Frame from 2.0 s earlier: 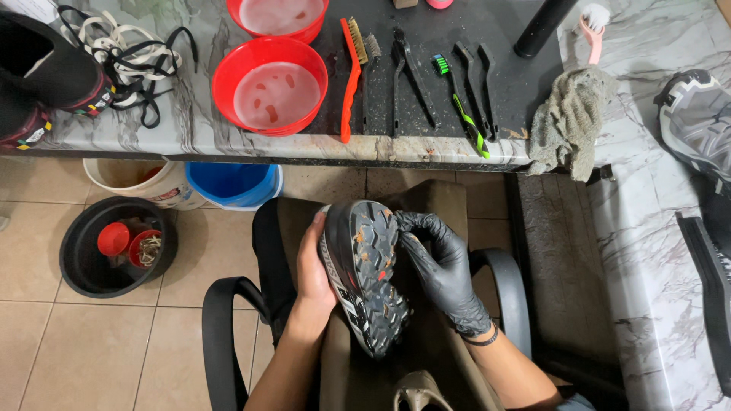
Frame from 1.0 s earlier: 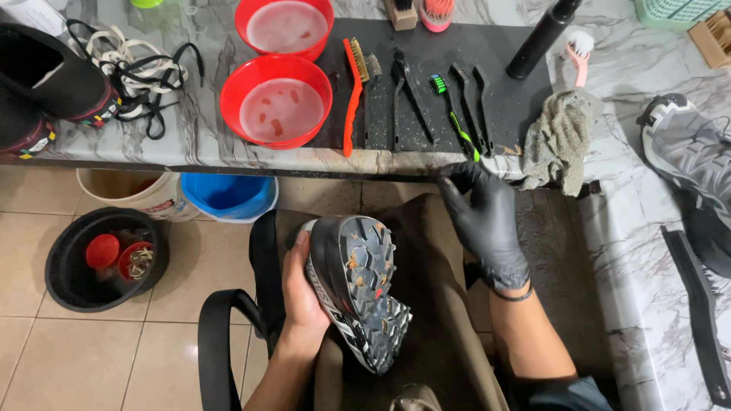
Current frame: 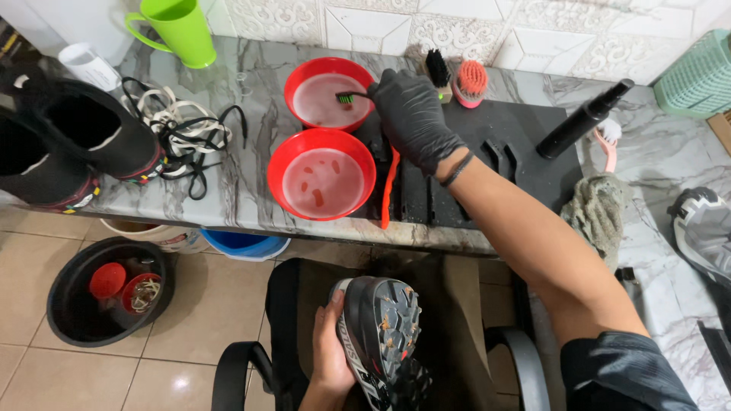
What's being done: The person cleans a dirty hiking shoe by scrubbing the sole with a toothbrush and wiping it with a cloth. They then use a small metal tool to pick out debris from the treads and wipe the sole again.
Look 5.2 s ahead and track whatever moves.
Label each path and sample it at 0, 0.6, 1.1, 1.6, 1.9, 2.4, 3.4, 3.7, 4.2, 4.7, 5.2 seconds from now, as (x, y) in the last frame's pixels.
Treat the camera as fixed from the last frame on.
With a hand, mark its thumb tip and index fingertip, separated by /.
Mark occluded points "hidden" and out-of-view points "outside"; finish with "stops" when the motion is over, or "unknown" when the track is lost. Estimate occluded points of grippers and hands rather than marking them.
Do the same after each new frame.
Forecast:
dirty black and grey hiking shoe: (383, 340) (366, 374) outside (380, 404) (367, 386) (354, 379) (361, 382) (330, 354) (379, 359) (410, 388) (419, 393)
green and black toothbrush: (368, 96) (391, 163) (464, 289) (471, 222) (487, 171) (471, 189) stops
grey-green cloth: (594, 217) (594, 217) (594, 217) (594, 217) (594, 217) (608, 198) (637, 152) (615, 169) stops
left hand: (337, 300)/(350, 298) (298, 321)/(343, 304) (320, 348)/(367, 329) (305, 345)/(357, 320) (287, 341)/(332, 309) (274, 339)/(313, 302) (291, 341)/(322, 307) (260, 308)/(280, 300) (335, 299)/(355, 271) (371, 299)/(416, 301) (383, 306)/(420, 311)
right hand: (390, 99)/(380, 99) (417, 179)/(381, 164) (466, 242)/(493, 275) (494, 231)/(475, 225) (483, 185)/(486, 176) (546, 210)/(545, 192) (642, 180)/(656, 163) (624, 246)/(623, 234) outside outside outside

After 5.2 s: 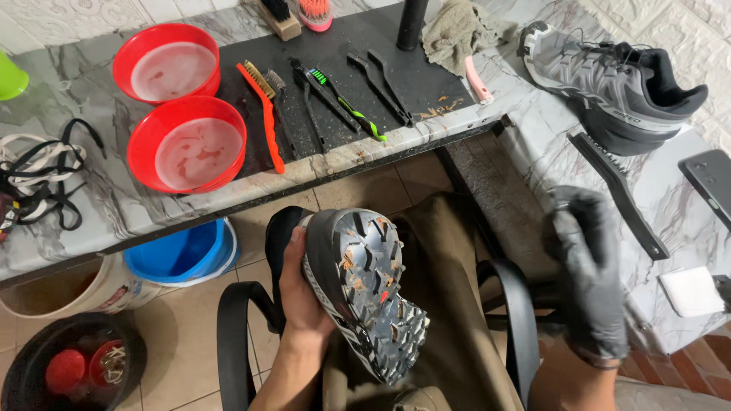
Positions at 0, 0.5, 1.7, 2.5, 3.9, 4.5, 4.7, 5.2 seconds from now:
dirty black and grey hiking shoe: (363, 292) (373, 300) (378, 310) (380, 314) (401, 311) stops
small metal pick tool: (589, 216) (438, 247) (444, 247) (449, 248) (442, 270) (438, 273) (434, 264) (437, 267)
left hand: (300, 236)/(338, 226) (311, 245)/(353, 235) (333, 235)/(362, 235) (337, 241)/(367, 242) (358, 237)/(384, 239) stops
right hand: (567, 227)/(566, 206) (452, 265)/(444, 254) (456, 265)/(461, 253) (468, 274)/(471, 258) (468, 298)/(462, 280) (456, 292)/(455, 280) (464, 292)/(486, 295) (466, 296)/(469, 283)

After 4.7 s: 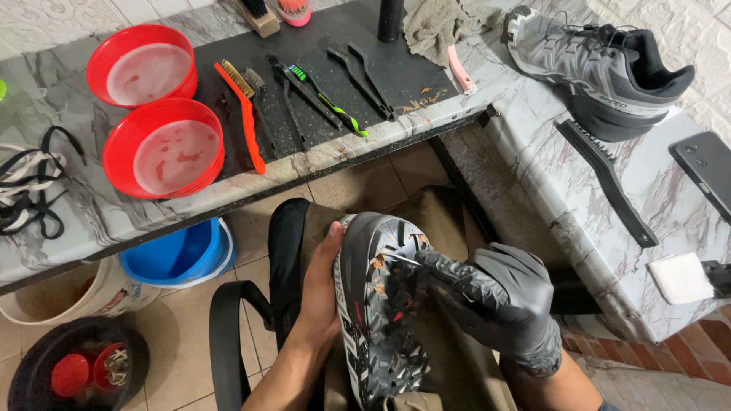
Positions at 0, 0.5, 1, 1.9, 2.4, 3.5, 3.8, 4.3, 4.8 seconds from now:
right hand: (440, 289)/(465, 290) (442, 293)/(446, 280) (466, 301)/(442, 289) (449, 302)/(441, 279) (450, 307)/(453, 289) (433, 292)/(426, 270) (429, 288)/(427, 269) (432, 283)/(425, 261) (434, 281)/(431, 264)

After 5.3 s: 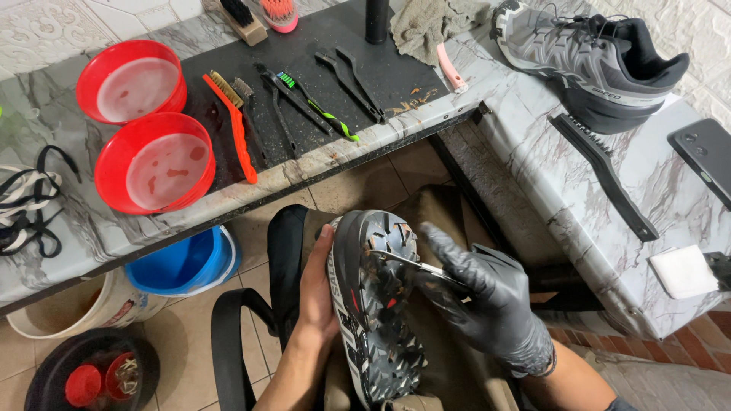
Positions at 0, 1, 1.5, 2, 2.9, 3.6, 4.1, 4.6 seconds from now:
dirty black and grey hiking shoe: (375, 305) (372, 302) (368, 288) (366, 288) (362, 277) (334, 246) (334, 241) (333, 237)
small metal pick tool: (418, 266) (417, 268) (417, 265) (412, 243) (411, 204) (382, 119) (365, 70) (365, 70)
orange wire brush: (235, 124) (235, 124) (235, 124) (235, 124) (235, 124) (235, 124) (250, 94) (177, 66)
left hand: (329, 234)/(359, 236) (325, 234)/(357, 232) (325, 233)/(351, 226) (322, 232)/(354, 229) (315, 231)/(348, 226) (298, 250)/(290, 236) unknown
right hand: (423, 287)/(434, 245) (425, 289)/(433, 243) (425, 287)/(422, 255) (421, 264)/(413, 243) (421, 220)/(412, 201) (316, 79)/(320, 78) (245, 100)/(267, 100) (181, 69)/(186, 56)

